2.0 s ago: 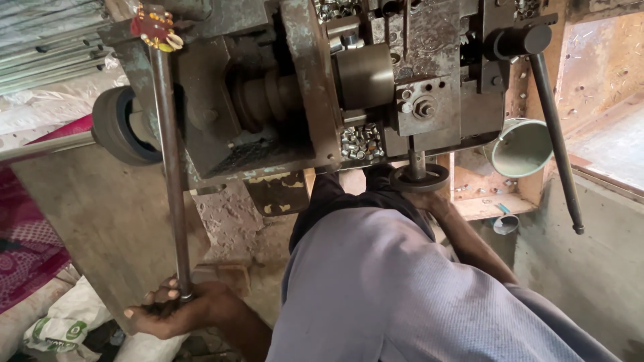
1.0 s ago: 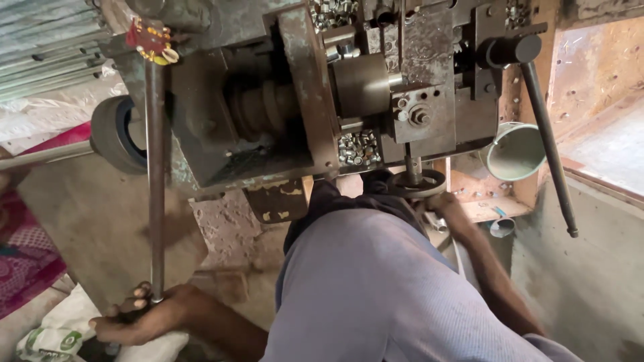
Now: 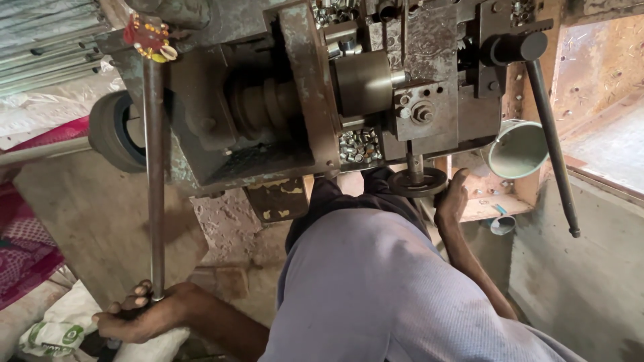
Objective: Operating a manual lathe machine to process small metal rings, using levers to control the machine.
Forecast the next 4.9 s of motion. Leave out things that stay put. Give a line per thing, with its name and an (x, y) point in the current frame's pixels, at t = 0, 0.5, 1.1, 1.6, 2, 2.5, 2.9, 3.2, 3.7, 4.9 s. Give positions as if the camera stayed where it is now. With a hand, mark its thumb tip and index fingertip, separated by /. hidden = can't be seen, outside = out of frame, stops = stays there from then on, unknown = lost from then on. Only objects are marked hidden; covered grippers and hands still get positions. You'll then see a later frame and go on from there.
long steel lever with red ornament: (155, 174) (156, 173) (157, 171) (157, 175) (157, 177) (154, 175) (157, 175) (158, 170) (171, 171) (156, 174)
left hand: (97, 323)/(120, 305) (99, 322)/(121, 303) (113, 322)/(125, 301) (94, 326)/(118, 307) (95, 328)/(117, 306) (98, 324)/(119, 305) (101, 325)/(115, 303) (100, 319)/(122, 304) (120, 322)/(141, 306) (99, 324)/(124, 305)
right hand: (470, 172)/(446, 195) (437, 182)/(422, 195) (392, 196)/(393, 184) (406, 199)/(405, 195) (407, 197)/(402, 196) (467, 170)/(443, 193) (454, 173)/(430, 188) (400, 186)/(399, 184) (408, 188)/(399, 181) (468, 168)/(436, 187)

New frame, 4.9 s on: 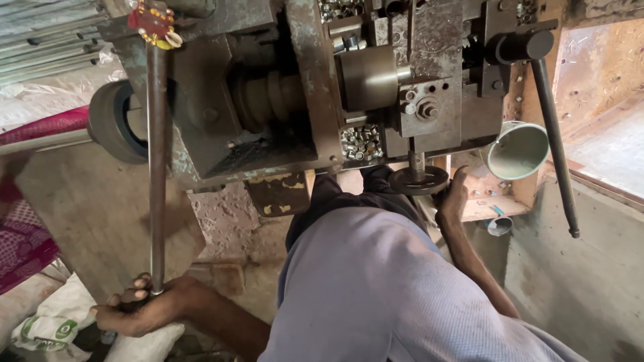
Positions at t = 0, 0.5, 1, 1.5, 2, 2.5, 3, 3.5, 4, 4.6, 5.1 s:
left hand: (96, 317)/(121, 298) (100, 315)/(124, 299) (107, 315)/(128, 298) (99, 319)/(120, 296) (98, 322)/(122, 300) (98, 320)/(124, 299) (101, 317)/(125, 297) (113, 308)/(118, 295) (100, 320)/(121, 296) stops
right hand: (469, 168)/(437, 186) (425, 182)/(414, 189) (407, 202)/(408, 213) (401, 200)/(406, 200) (437, 186)/(421, 203) (469, 168)/(435, 183) (415, 180)/(405, 183) (398, 194)/(396, 199) (412, 200)/(409, 205) (461, 173)/(434, 175) (469, 168)/(434, 175)

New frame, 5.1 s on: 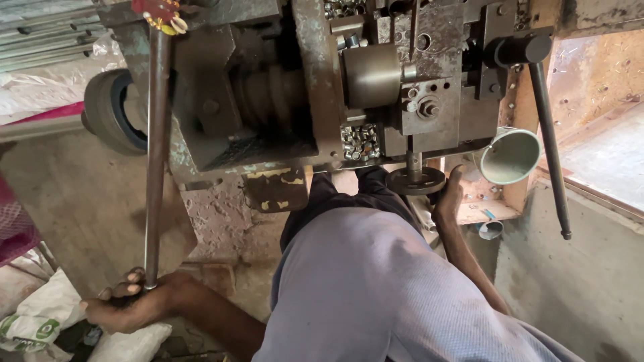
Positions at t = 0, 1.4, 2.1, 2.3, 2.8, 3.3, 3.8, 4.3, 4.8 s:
left hand: (92, 312)/(108, 294) (82, 313)/(113, 295) (88, 312)/(94, 290) (78, 315)/(109, 295) (81, 311)/(106, 293) (98, 314)/(124, 294) (83, 317)/(112, 300) (82, 313)/(115, 300) (87, 316)/(119, 300)
right hand: (463, 170)/(429, 177) (421, 197)/(418, 198) (458, 177)/(425, 183) (459, 174)/(424, 180) (382, 189)/(387, 200) (390, 201)/(389, 195) (402, 199)/(403, 193) (448, 180)/(424, 185) (462, 172)/(428, 180)

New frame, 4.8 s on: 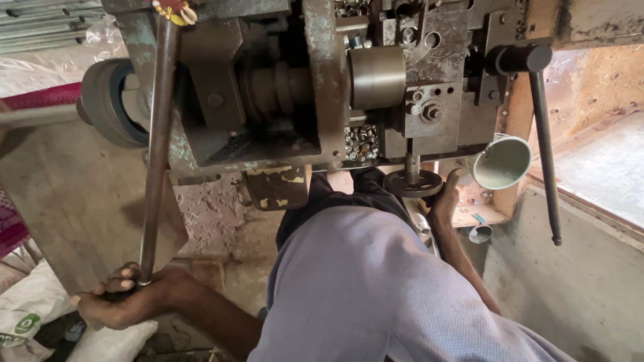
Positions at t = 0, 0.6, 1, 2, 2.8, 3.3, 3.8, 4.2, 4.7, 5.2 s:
left hand: (78, 308)/(112, 292) (80, 306)/(101, 287) (110, 297)/(107, 294) (75, 296)/(110, 286) (80, 297)/(111, 283) (111, 291)/(109, 281) (79, 297)/(105, 288) (81, 300)/(106, 288) (75, 301)/(112, 293) (83, 302)/(115, 292)
right hand: (461, 172)/(427, 180) (416, 185)/(409, 183) (400, 189)/(389, 182) (457, 175)/(426, 183) (388, 180)/(390, 179) (392, 189)/(389, 186) (422, 191)/(416, 186) (446, 182)/(421, 182) (462, 176)/(426, 183) (392, 186)/(393, 189)

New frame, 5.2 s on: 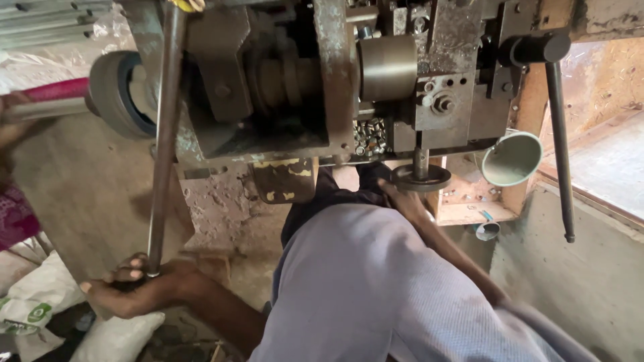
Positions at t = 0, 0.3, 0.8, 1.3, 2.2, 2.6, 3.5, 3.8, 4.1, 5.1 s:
left hand: (89, 293)/(121, 284) (90, 293)/(118, 279) (96, 292)/(115, 277) (83, 296)/(113, 283) (90, 297)/(121, 283) (87, 290)/(119, 283) (86, 289)/(117, 280) (90, 291)/(115, 278) (83, 296)/(114, 281) (123, 284)/(110, 288)
right hand: (398, 180)/(400, 183) (422, 197)/(417, 197) (399, 193)/(397, 189) (414, 189)/(406, 193) (458, 173)/(430, 183) (421, 182)/(417, 179) (425, 182)/(424, 174) (450, 179)/(427, 184) (468, 169)/(434, 176) (431, 194)/(422, 197)

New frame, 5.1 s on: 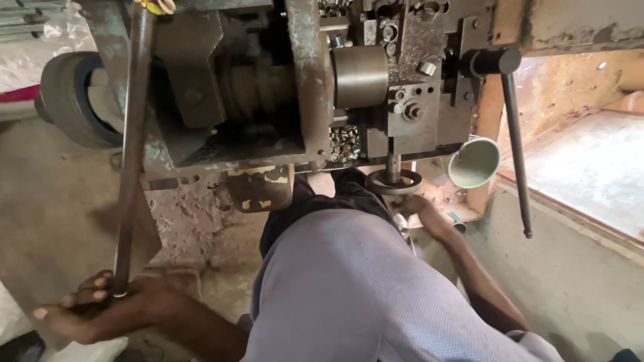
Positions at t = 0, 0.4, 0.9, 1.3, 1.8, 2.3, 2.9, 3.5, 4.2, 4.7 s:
long steel lever with red ornament: (132, 149) (146, 149) (146, 153) (152, 156) (141, 154) (139, 149) (147, 155) (128, 156) stops
left hand: (76, 308)/(60, 313) (111, 279)/(59, 315) (49, 320)/(96, 297) (93, 298)/(53, 307) (103, 291)/(51, 308) (77, 300)/(53, 297) (117, 280)/(70, 313) (89, 285)/(43, 315) (31, 323)/(74, 307) (31, 326)/(73, 306)
right hand: (399, 200)/(392, 202) (385, 193)/(376, 185) (387, 195)/(387, 192) (445, 176)/(415, 177) (439, 174)/(408, 179) (395, 188)/(392, 189) (372, 194)/(368, 188) (363, 199)/(365, 200) (412, 186)/(395, 197) (437, 174)/(408, 187)

